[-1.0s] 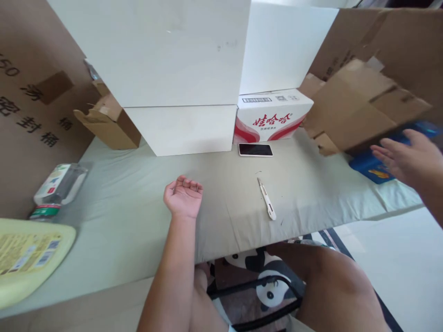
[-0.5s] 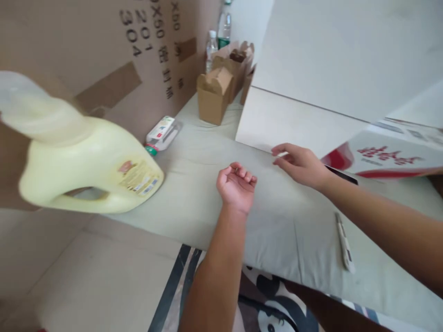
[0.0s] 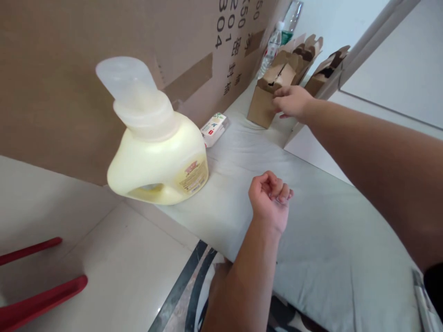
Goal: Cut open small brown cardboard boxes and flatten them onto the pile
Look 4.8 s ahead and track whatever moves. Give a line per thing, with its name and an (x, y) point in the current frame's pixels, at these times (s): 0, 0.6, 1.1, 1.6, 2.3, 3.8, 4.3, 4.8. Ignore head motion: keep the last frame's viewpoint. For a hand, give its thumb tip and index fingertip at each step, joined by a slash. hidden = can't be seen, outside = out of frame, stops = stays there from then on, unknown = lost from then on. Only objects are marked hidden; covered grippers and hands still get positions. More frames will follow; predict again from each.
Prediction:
white utility knife: (424, 301) (424, 301) (424, 301) (424, 301) hidden outside outside outside
small brown cardboard box: (270, 95) (328, 222) (418, 301) (401, 267) (376, 228) (366, 264) (383, 262) (385, 253)
left hand: (268, 177)/(271, 188) (292, 178)/(288, 167) unknown
right hand: (275, 103)/(273, 104) (438, 303)/(432, 306) outside outside outside outside outside unknown

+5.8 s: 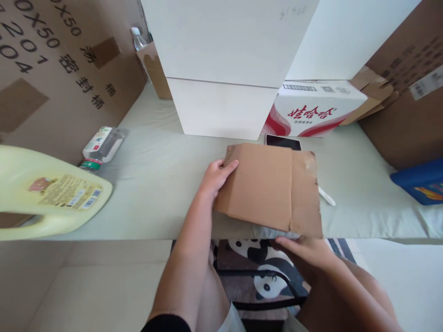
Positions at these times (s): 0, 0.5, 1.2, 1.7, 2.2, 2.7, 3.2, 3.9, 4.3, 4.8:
small brown cardboard box: (267, 189) (273, 187) (277, 213) (288, 199) outside hidden hidden hidden hidden hidden
small brown cardboard box: (156, 72) (156, 72) (156, 72) (156, 72) (156, 72) (156, 72) (136, 117) (189, 162) (251, 186) (259, 182)
left hand: (241, 161)/(235, 166) (248, 177)/(251, 181) (249, 174)/(246, 178) (239, 162)/(246, 162) (234, 159)/(237, 163) (192, 157)/(196, 161) (161, 162)/(160, 167) (96, 173)/(102, 167) (183, 155)/(213, 159) (228, 147)/(235, 148)
right hand: (277, 238)/(277, 227) (307, 208)/(300, 208) (325, 224)/(323, 222) (333, 227)/(331, 232) outside (202, 139)/(202, 134) (125, 136)/(116, 116) (195, 174)/(201, 175) (267, 187)/(286, 166) (305, 190)/(288, 180)

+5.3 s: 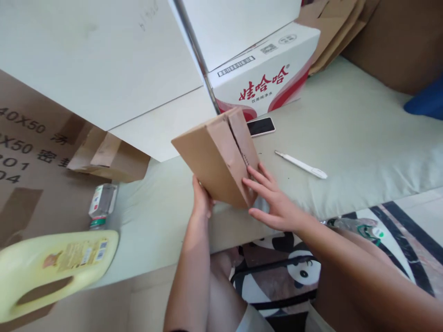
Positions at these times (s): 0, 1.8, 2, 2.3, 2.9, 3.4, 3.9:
white utility knife: (302, 165) hidden (291, 206) (281, 213) (292, 173) (270, 174) (270, 174)
small brown cardboard box: (220, 159) (230, 163) (230, 163) (230, 163) (222, 173) (204, 162) (204, 172)

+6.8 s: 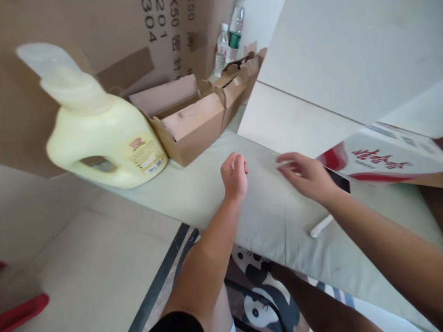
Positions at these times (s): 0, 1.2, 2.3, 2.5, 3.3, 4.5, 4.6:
white utility knife: (323, 225) (323, 225) (323, 225) (323, 225) (323, 225) (364, 250) (363, 251)
small brown cardboard box: (187, 122) (320, 272) (269, 200) (281, 172) (285, 197) stops
left hand: (242, 157)/(245, 169) (301, 191)/(291, 198) unknown

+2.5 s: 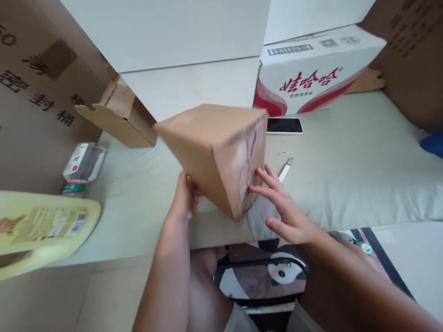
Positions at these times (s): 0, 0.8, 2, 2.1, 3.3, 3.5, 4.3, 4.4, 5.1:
white utility knife: (284, 172) (284, 172) (282, 212) (280, 214) hidden hidden hidden hidden hidden
small brown cardboard box: (218, 157) (232, 179) (226, 182) (226, 182) (216, 166) (222, 166) (232, 177) (230, 175) (226, 172)
left hand: (196, 166)/(217, 181) (205, 174)/(203, 162) (203, 168)/(205, 162) (203, 168)/(205, 163) (187, 161)/(195, 165) (192, 160)/(199, 166) (203, 171)/(202, 171) (201, 168)/(200, 170) (197, 166)/(196, 169)
right hand: (265, 224)/(253, 186) (277, 184)/(266, 173) (261, 203)/(257, 199) (259, 204)/(256, 203) (259, 190)/(251, 179) (256, 191)/(247, 179) (257, 211)/(253, 186) (256, 210)/(252, 199) (256, 201)/(253, 196)

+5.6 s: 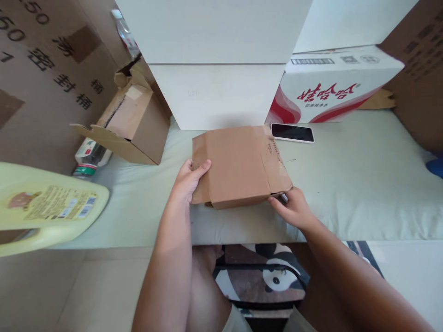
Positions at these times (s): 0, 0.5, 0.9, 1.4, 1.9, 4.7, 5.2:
small brown cardboard box: (240, 168) (242, 163) (244, 163) (241, 161) (241, 163) (243, 181) (227, 157)
left hand: (215, 161)/(203, 164) (201, 156)/(209, 162) (204, 155)/(206, 166) (196, 154)/(200, 162) unknown
right hand: (270, 197)/(268, 197) (274, 189)/(274, 186) (283, 183)/(276, 181) (282, 181)/(278, 186) (284, 180)/(280, 186) (311, 175)/(301, 180) (294, 177)/(291, 174)

